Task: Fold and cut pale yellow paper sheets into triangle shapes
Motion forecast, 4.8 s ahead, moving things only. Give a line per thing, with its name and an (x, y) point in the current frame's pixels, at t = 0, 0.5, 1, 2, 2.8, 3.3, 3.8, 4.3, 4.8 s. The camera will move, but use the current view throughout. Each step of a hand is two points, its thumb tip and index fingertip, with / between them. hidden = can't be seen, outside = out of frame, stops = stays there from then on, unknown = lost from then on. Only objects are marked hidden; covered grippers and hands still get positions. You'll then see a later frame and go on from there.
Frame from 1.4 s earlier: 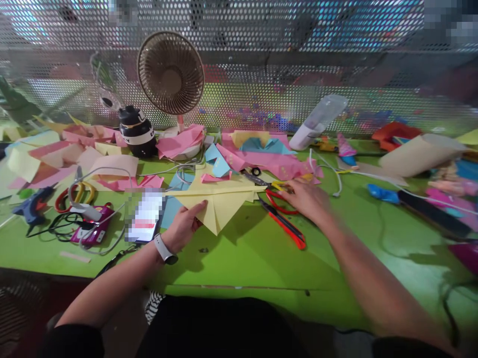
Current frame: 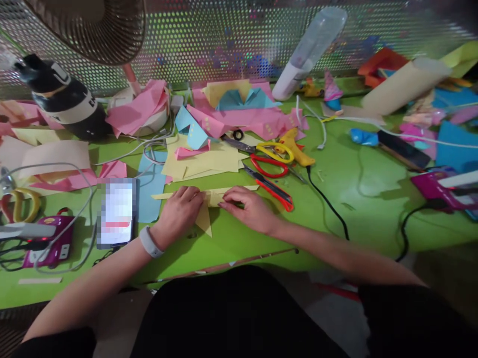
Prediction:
left hand: (200, 201)/(204, 196) (200, 196)/(201, 193) (198, 196)/(202, 193) (197, 197)/(202, 192) (212, 228)/(214, 210) stops
right hand: (219, 203)/(221, 206) (219, 197)/(219, 192) (220, 197)/(216, 196) (217, 195)/(213, 187) stops

